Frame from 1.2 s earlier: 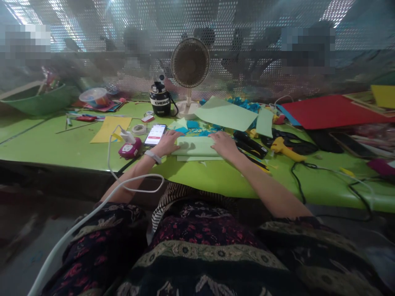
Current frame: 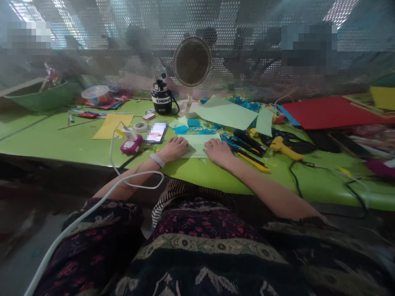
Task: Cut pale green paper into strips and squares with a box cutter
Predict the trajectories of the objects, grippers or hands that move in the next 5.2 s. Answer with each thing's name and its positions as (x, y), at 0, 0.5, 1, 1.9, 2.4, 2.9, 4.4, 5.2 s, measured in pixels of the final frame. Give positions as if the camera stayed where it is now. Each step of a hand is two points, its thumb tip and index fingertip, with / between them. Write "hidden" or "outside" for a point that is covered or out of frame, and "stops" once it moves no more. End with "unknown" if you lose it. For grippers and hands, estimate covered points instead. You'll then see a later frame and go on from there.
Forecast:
yellow and black box cutter: (253, 162) (253, 162) (253, 162) (253, 162) (253, 162) (253, 162) (253, 162) (245, 154)
left hand: (188, 150)/(187, 146) (177, 152)/(179, 139) (174, 153)/(175, 140) (185, 153)/(184, 153) (183, 154)/(183, 153) (185, 155)/(182, 152) (181, 158)/(169, 157) (175, 152)/(163, 156)
right hand: (204, 149)/(205, 146) (212, 151)/(208, 145) (219, 152)/(214, 145) (188, 154)/(197, 155) (188, 157)/(199, 156) (214, 158)/(225, 156) (212, 159)/(225, 156) (225, 155)/(225, 155)

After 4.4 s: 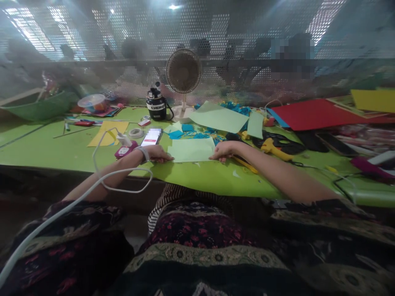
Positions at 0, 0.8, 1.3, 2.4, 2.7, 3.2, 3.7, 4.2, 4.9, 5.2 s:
yellow and black box cutter: (246, 164) (238, 157) (233, 153) (231, 157) (230, 156) (228, 156) (227, 154) (227, 156) (220, 156) (220, 155)
left hand: (176, 163)/(164, 161) (170, 157)/(158, 161) (201, 160)/(203, 147) unknown
right hand: (206, 163)/(219, 159) (219, 158)/(219, 158) (234, 158)/(236, 157) (234, 161)/(233, 158) (235, 161)/(234, 158) (231, 161)/(229, 156) (230, 158)/(227, 153) (229, 160)/(226, 156) (222, 161)/(219, 157) (223, 159)/(222, 156)

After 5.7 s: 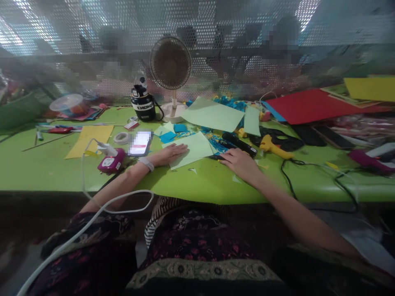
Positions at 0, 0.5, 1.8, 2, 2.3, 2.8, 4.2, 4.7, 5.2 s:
yellow and black box cutter: (218, 158) (215, 159) (212, 158) (209, 159) (202, 159) (198, 161) (196, 172) stops
left hand: (180, 154)/(189, 149) (180, 154)/(190, 150) (181, 156)/(188, 151) (176, 155)/(184, 152) (176, 155)/(186, 153) (176, 155)/(186, 153) (178, 161)/(172, 152) (177, 158)/(178, 144) (177, 152)/(178, 139)
right hand: (220, 160)/(218, 156) (219, 162)/(216, 158) (214, 161)/(210, 158) (211, 162)/(208, 159) (205, 161)/(202, 160) (201, 163)/(199, 162) (197, 158)/(195, 151) (196, 154)/(194, 146) (195, 154)/(192, 146)

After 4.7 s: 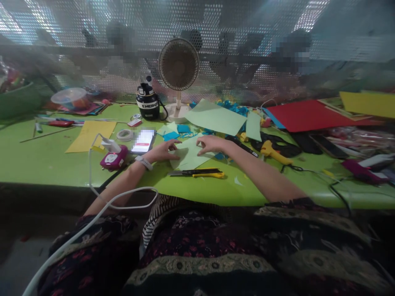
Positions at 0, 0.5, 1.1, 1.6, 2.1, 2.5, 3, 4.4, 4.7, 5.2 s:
left hand: (179, 159)/(181, 145) (180, 153)/(181, 140) (179, 143)/(179, 125) (180, 150)/(178, 143) (180, 148)/(177, 142) (180, 157)/(178, 144) (180, 156)/(178, 145) (181, 158)/(178, 146) (181, 162)/(181, 146) (175, 151)/(174, 142)
right hand: (198, 156)/(196, 147) (197, 155)/(194, 147) (193, 150)/(189, 146) (200, 155)/(199, 149) (201, 156)/(198, 147) (201, 156)/(199, 145) (203, 157)/(203, 151) (256, 124)/(262, 120) (227, 142)/(223, 131) (208, 153)/(204, 156)

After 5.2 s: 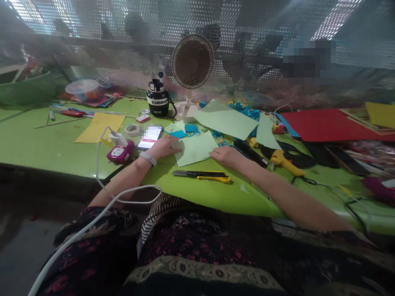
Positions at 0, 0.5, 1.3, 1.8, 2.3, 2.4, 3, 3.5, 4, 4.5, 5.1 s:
left hand: (180, 150)/(180, 141) (178, 136)/(176, 136) (187, 157)/(188, 153) unknown
right hand: (214, 154)/(210, 158) (214, 153)/(212, 156) (214, 163)/(212, 165) (210, 155)/(213, 157) (207, 155)/(208, 152) (206, 157)/(208, 151) (206, 150)/(208, 150) (214, 140)/(218, 142) (213, 142)/(216, 144) stops

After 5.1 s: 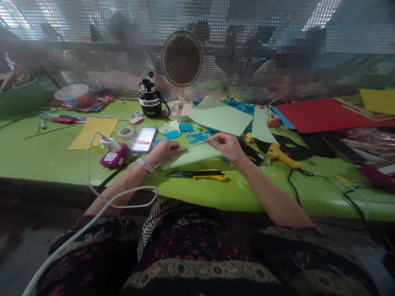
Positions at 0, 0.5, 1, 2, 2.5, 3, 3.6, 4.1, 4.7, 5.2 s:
left hand: (187, 149)/(172, 154) (187, 153)/(173, 156) (187, 151)/(175, 154) (189, 150)/(185, 147) (188, 156)/(184, 150) (172, 160)/(179, 150) (166, 161)/(169, 149) (180, 163)/(185, 151) (186, 175)/(185, 153) (186, 177)/(184, 152)
right hand: (206, 141)/(210, 144) (205, 148)/(207, 151) (204, 148)/(206, 151) (197, 148)/(198, 145) (196, 150)/(197, 146) (203, 151)/(202, 151) (208, 153)/(204, 151) (210, 152)/(209, 152) (179, 170)/(178, 154) (186, 175)/(184, 157)

